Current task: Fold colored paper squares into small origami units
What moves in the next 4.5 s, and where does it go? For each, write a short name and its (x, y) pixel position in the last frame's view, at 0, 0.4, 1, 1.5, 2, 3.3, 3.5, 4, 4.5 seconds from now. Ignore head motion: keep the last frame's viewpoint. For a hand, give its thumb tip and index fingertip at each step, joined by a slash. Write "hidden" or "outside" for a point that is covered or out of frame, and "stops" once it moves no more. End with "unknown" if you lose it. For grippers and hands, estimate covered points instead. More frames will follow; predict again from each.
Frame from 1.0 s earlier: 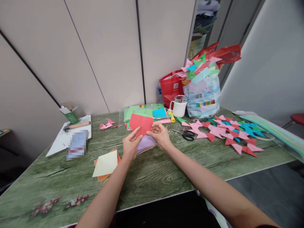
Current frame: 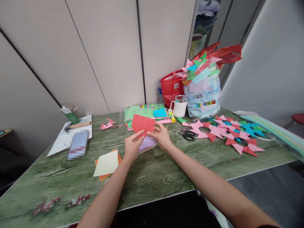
red paper square: (143, 124) (144, 126) (144, 129) (145, 128) (142, 131) (145, 126) stops
left hand: (146, 137)/(143, 131) (147, 138)/(144, 131) (147, 140)/(145, 132) (138, 131)/(134, 124) (138, 132)/(136, 125) (146, 137)/(142, 125) stops
right hand: (148, 134)/(153, 124) (148, 136)/(149, 129) (152, 128)/(151, 125) (150, 134)/(149, 130) (147, 138)/(143, 134) (146, 134)/(147, 132) stops

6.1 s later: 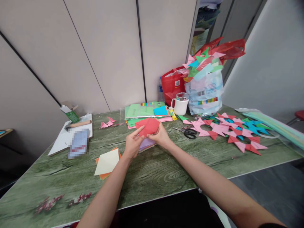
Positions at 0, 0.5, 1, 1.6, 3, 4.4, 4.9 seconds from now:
red paper square: (148, 126) (142, 126) (144, 129) (140, 129) (142, 129) (142, 126) (143, 126)
left hand: (147, 136)/(144, 126) (140, 135)/(139, 124) (140, 132)/(135, 122) (138, 131)/(138, 125) (145, 135)/(143, 126) (145, 134)/(141, 124) (146, 135)/(141, 124)
right hand: (146, 136)/(154, 118) (154, 125)/(156, 119) (150, 133)/(148, 129) (147, 132)/(146, 131) (147, 136)/(148, 135) (148, 132)/(148, 129) (147, 134)/(149, 129)

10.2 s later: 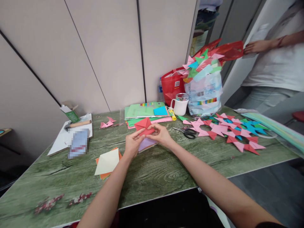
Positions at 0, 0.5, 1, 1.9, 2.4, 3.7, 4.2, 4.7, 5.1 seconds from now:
red paper square: (144, 126) (143, 125) (142, 127) (139, 131) (146, 133) (143, 132) (146, 137) (149, 139) (145, 132)
left hand: (147, 136)/(145, 129) (146, 135)/(143, 128) (144, 135)/(141, 128) (141, 132)/(141, 129) (144, 133)/(145, 129) (144, 135)/(143, 132) (143, 131)/(143, 129) (144, 130)/(144, 134) (142, 130)/(143, 132)
right hand: (147, 137)/(148, 130) (148, 133)/(149, 127) (148, 132)/(148, 128) (146, 131)/(144, 132) (148, 127)/(149, 124) (144, 125)/(143, 126) (145, 128)/(145, 130) (147, 128)/(148, 132) (148, 127)/(147, 125)

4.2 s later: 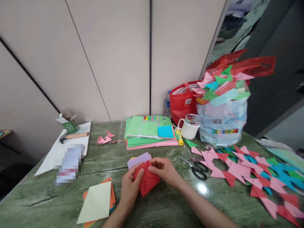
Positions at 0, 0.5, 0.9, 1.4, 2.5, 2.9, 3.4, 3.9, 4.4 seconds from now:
red paper square: (147, 178) (150, 183) (147, 170) (148, 170) (150, 168) (148, 168) (145, 164) stops
left hand: (144, 170)/(144, 161) (146, 171)/(145, 171) (143, 168)/(145, 168) (143, 169)/(146, 172) (140, 168)/(141, 163) (145, 175)/(147, 170) (143, 176)/(147, 171) (146, 176)/(146, 175) (146, 173)/(138, 158)
right hand: (148, 168)/(147, 168) (150, 166)/(150, 169) (150, 164)/(150, 157) (151, 167)/(152, 167) (155, 164)/(156, 163) (156, 169)/(155, 170) (151, 175)/(151, 169) (150, 175)/(152, 174) (150, 175)/(156, 162)

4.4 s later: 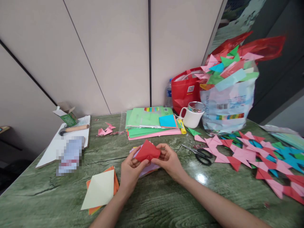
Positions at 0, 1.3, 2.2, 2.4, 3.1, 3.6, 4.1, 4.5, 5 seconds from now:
red paper square: (148, 152) (148, 154) (146, 154) (146, 154) (148, 156) (151, 157) (151, 157) (147, 154) (148, 152)
left hand: (148, 159)/(140, 146) (150, 161)/(144, 151) (148, 160)/(144, 154) (148, 160)/(145, 157) (149, 163)/(147, 161) (151, 162)/(148, 155) (152, 162)/(151, 166) (149, 162)/(146, 159) (147, 163)/(142, 146)
right hand: (153, 161)/(158, 149) (152, 161)/(157, 149) (150, 164)/(152, 154) (150, 165)/(152, 159) (149, 166)/(150, 150) (151, 160)/(151, 156) (150, 161)/(151, 159) (149, 165)/(150, 155) (151, 161)/(152, 153)

